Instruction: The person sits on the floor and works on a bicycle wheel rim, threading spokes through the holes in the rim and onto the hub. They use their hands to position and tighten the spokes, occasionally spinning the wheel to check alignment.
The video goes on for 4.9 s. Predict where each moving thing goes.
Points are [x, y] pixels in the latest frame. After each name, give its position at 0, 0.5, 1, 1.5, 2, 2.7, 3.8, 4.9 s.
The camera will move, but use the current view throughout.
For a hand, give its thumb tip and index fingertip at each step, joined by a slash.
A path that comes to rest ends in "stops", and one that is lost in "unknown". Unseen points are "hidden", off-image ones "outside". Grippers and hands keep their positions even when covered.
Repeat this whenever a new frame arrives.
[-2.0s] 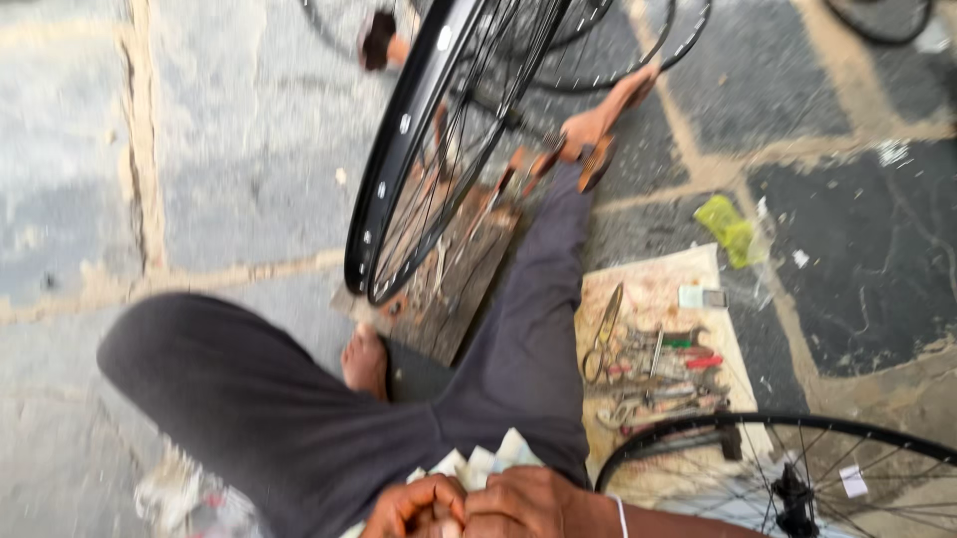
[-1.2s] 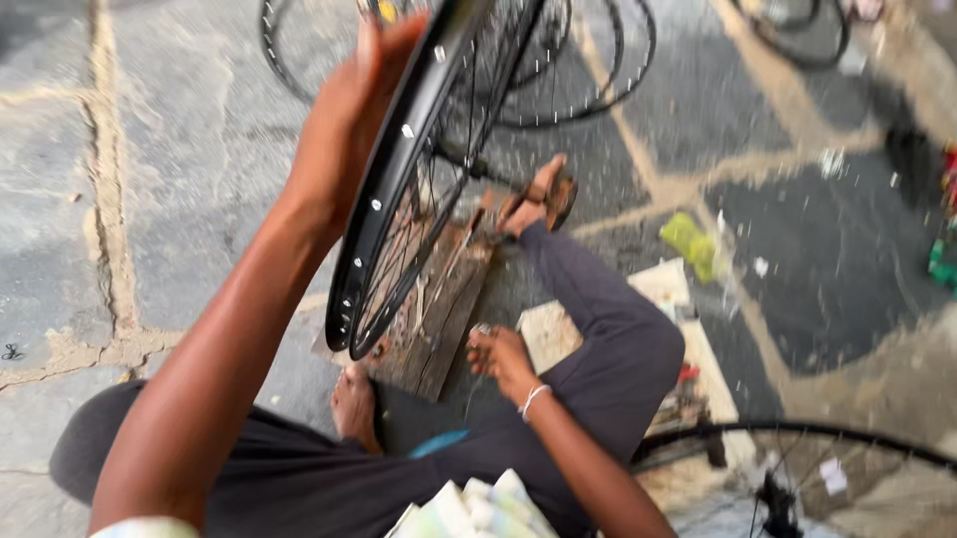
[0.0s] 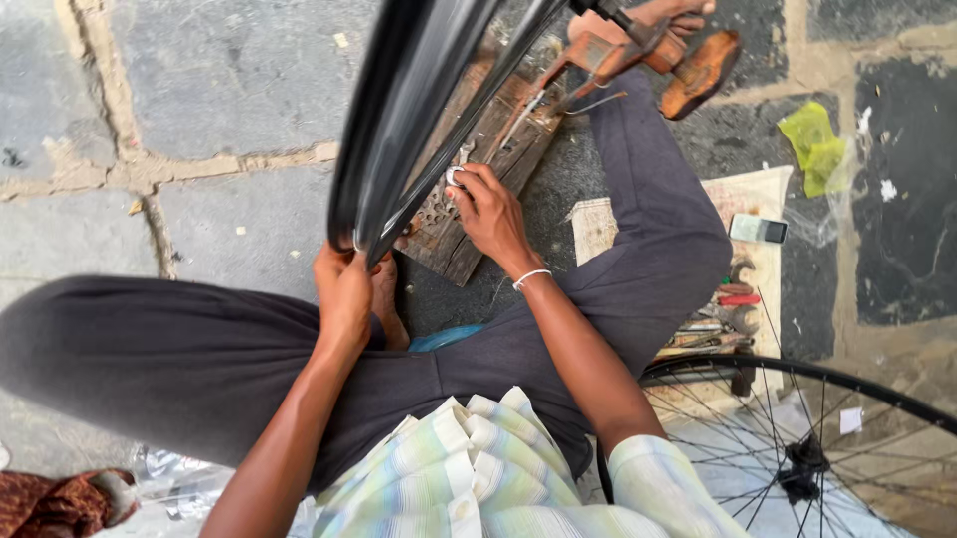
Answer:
black spoked bicycle wheel: [426, 97] [433, 107] [417, 97] [429, 91] [414, 88] outside outside outside
small round metal spoke wrench: [453, 176] [452, 183] [454, 178] [449, 173] [452, 168] [499, 106] [502, 74] [494, 75]
left hand: [370, 242]/[375, 232] [405, 242]/[397, 230] [388, 239]/[353, 218] [415, 183]/[337, 131] [395, 232]/[374, 212] [470, 189]/[418, 54] [462, 159]/[418, 24] [477, 166]/[428, 31]
right hand: [452, 192]/[456, 179] [448, 195]/[454, 182] [451, 191]/[455, 179] [448, 189]/[454, 175] [448, 178]/[454, 166] [459, 144]/[530, 62] [484, 131]/[518, 77] [470, 124]/[470, 17]

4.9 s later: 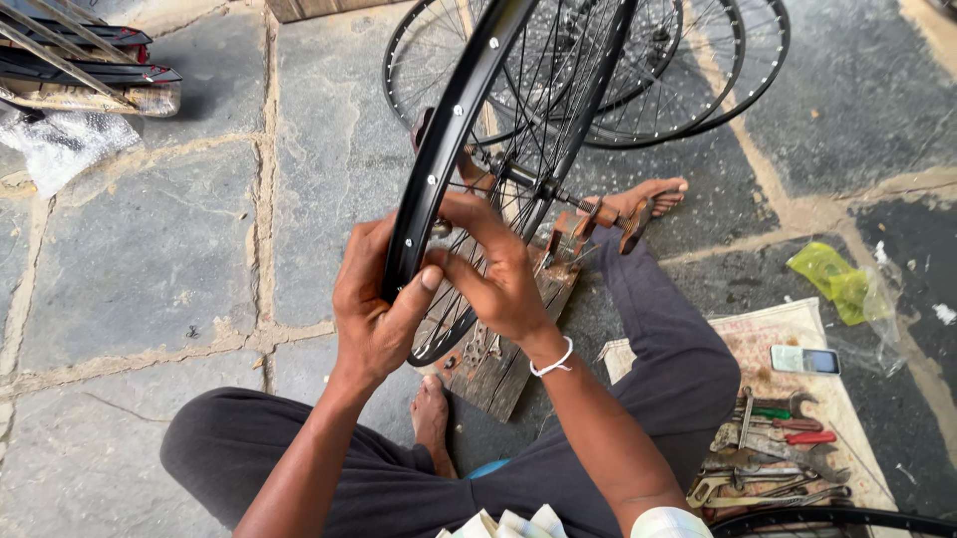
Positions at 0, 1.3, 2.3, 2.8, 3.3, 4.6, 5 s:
black spoked bicycle wheel: [501, 164] [497, 145] [503, 147] [472, 204] [465, 186] stops
small round metal spoke wrench: [441, 229] hidden hidden [546, 310] [533, 332] [446, 365] [458, 361]
left hand: [436, 272]/[410, 214] [462, 275]/[416, 196] [479, 257]/[442, 179] [372, 321]/[395, 320] [454, 299]/[447, 299] [465, 301]/[452, 306] [468, 300]/[455, 306]
right hand: [434, 253]/[424, 206] [463, 244]/[468, 209] [459, 255]/[480, 213] [543, 313]/[539, 313] [528, 329]/[528, 334] [427, 348]/[434, 340] [447, 347]/[451, 343]

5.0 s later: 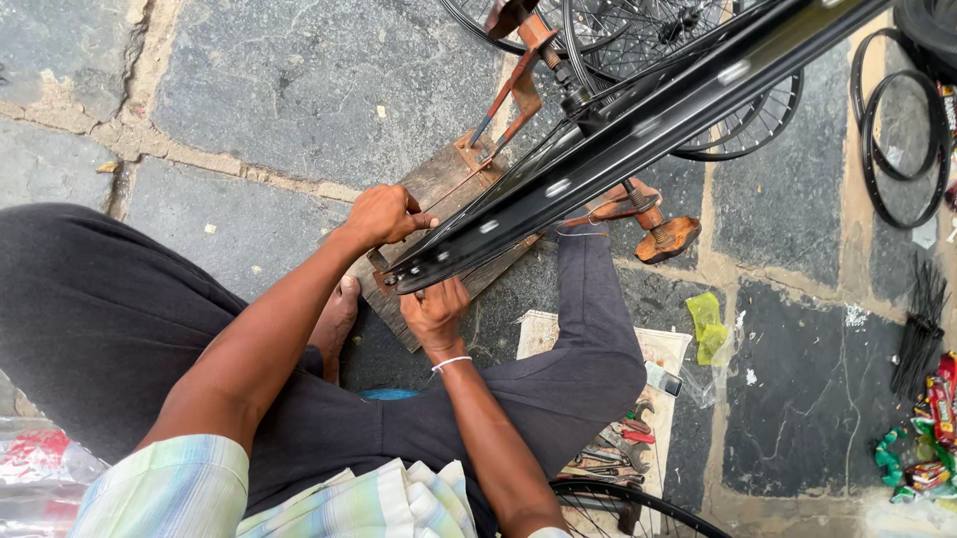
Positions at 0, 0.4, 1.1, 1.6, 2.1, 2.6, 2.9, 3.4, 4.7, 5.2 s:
black spoked bicycle wheel: [598, 149] [598, 149] [660, 163] [675, 155] [686, 171] [666, 155] [665, 170] [662, 162] [659, 153] [639, 149]
small round metal spoke wrench: [419, 294] [433, 295] [573, 292] hidden hidden hidden [677, 238] [594, 319] hidden hidden
left hand: [437, 225]/[415, 221] [441, 218]/[421, 211] [497, 312]/[507, 179] [557, 334]/[564, 266] [562, 353]/[576, 275] [564, 350]/[581, 234] [552, 363]/[580, 157] [570, 354]/[586, 243] [572, 357]/[599, 258] [569, 350]/[586, 253]
right hand: [410, 274]/[419, 273] [414, 299]/[423, 298] [553, 317]/[560, 239] [556, 270]/[580, 238] [584, 337]/[563, 262] [566, 265]/[605, 248] [665, 260]/[679, 243] [611, 310]/[614, 210] [575, 285]/[616, 260] [584, 323]/[598, 227]

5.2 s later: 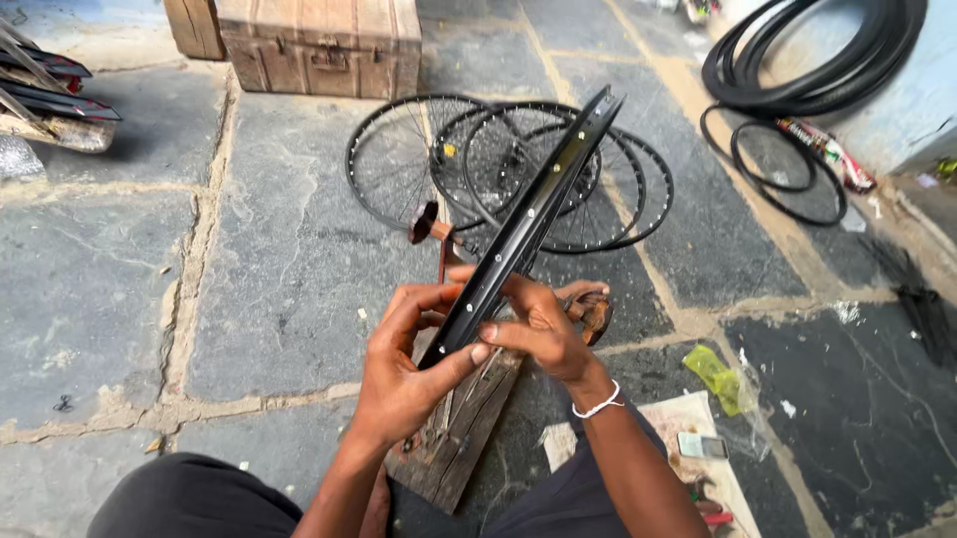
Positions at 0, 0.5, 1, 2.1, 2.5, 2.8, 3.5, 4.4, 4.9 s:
black spoked bicycle wheel: [516, 239] [517, 248] [505, 240] [503, 250] [493, 241] [480, 269] [471, 275] [442, 308] [438, 299]
left hand: [485, 353]/[463, 294] [492, 361]/[476, 308] [487, 354]/[454, 284] [481, 359]/[456, 290] [490, 325]/[455, 239] [474, 296]/[452, 227] [304, 443]/[321, 445] [399, 437]/[398, 428] [390, 395]/[367, 373]
right hand: [493, 338]/[466, 279] [502, 318]/[481, 304] [475, 312]/[483, 291] [460, 303]/[473, 288] [488, 287]/[483, 270] [545, 281]/[535, 279] [434, 410]/[457, 439] stops

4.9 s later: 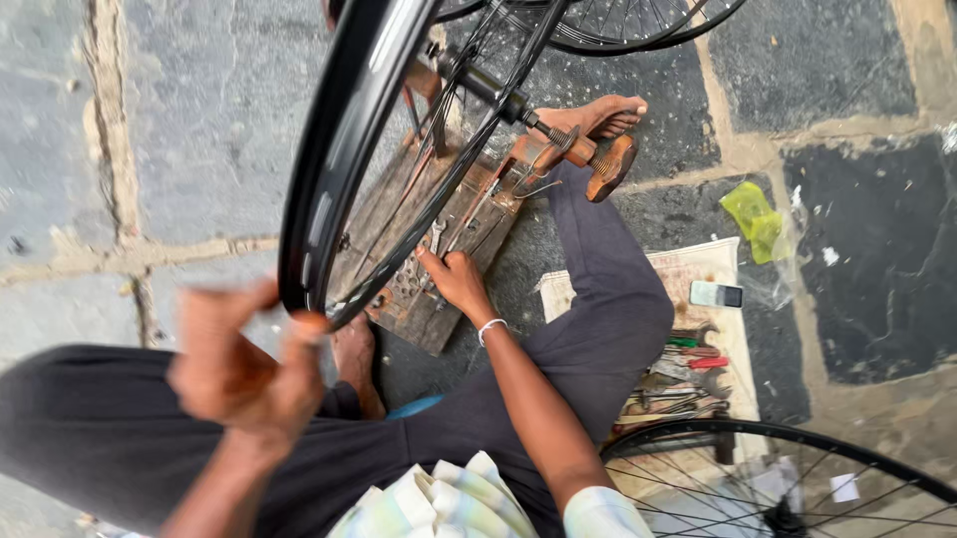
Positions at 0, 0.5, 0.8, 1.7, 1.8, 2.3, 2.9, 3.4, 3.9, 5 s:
black spoked bicycle wheel: [419, 127] [426, 141] [426, 146] [498, 65] [508, 77] [543, 71] [538, 48] [546, 53] [539, 59] [423, 103]
small round metal spoke wrench: hidden hidden hidden hidden hidden [356, 206] [374, 200] [385, 196] hidden hidden
left hand: [315, 310]/[278, 277] [345, 281]/[304, 246] [376, 307]/[364, 290] [378, 322]/[316, 238] [404, 313]/[342, 221] [407, 297]/[335, 194] [397, 302]/[336, 197] [401, 308]/[336, 190] [403, 306]/[357, 211] [240, 259]/[298, 239]
right hand: [421, 255]/[450, 287] [419, 259]/[448, 290] [421, 257]/[449, 285] [370, 274]/[362, 226] [395, 296]/[366, 185] [343, 281]/[386, 211] [378, 256]/[405, 165] [421, 246]/[419, 161] [379, 247]/[400, 179] [498, 206]/[485, 204]

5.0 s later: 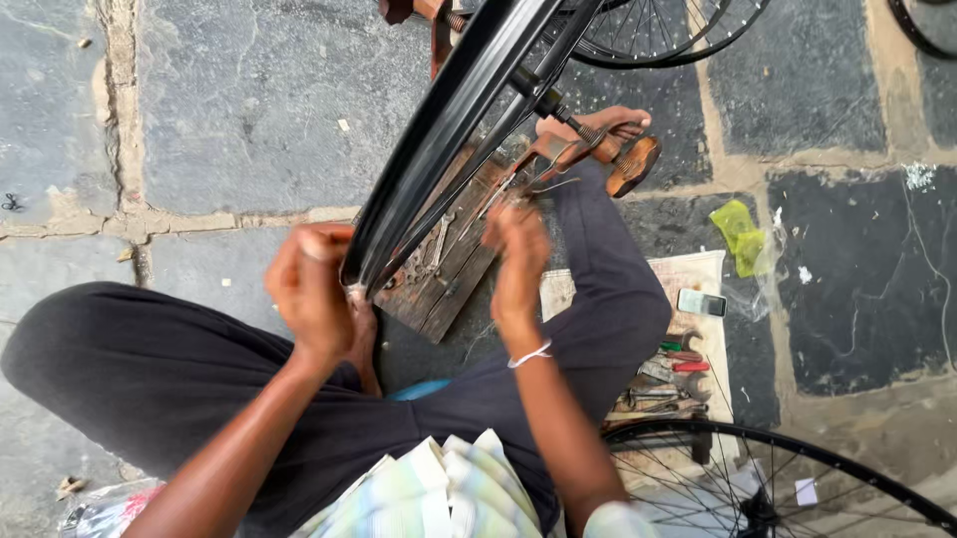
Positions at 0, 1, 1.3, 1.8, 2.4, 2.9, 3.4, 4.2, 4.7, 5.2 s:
black spoked bicycle wheel: [464, 120] [423, 196] [425, 196] [452, 180] [450, 177] [456, 172] [520, 110] [535, 79] [542, 89] [510, 114]
left hand: [317, 229]/[356, 222] [390, 320]/[382, 303] [391, 324]/[386, 309] [302, 296]/[286, 260] [382, 268]/[365, 247] [392, 319]/[387, 303] [429, 295]/[391, 219] [475, 233]/[455, 142] [485, 233]/[451, 195] [479, 191]/[446, 100]
right hand: [513, 213]/[500, 214] [425, 276]/[452, 309] [425, 278]/[450, 312] [423, 274]/[449, 307] [423, 275]/[450, 308] [430, 280]/[455, 298] [421, 252]/[435, 215] [438, 233]/[479, 185] [453, 198]/[446, 146] [527, 208]/[564, 191]

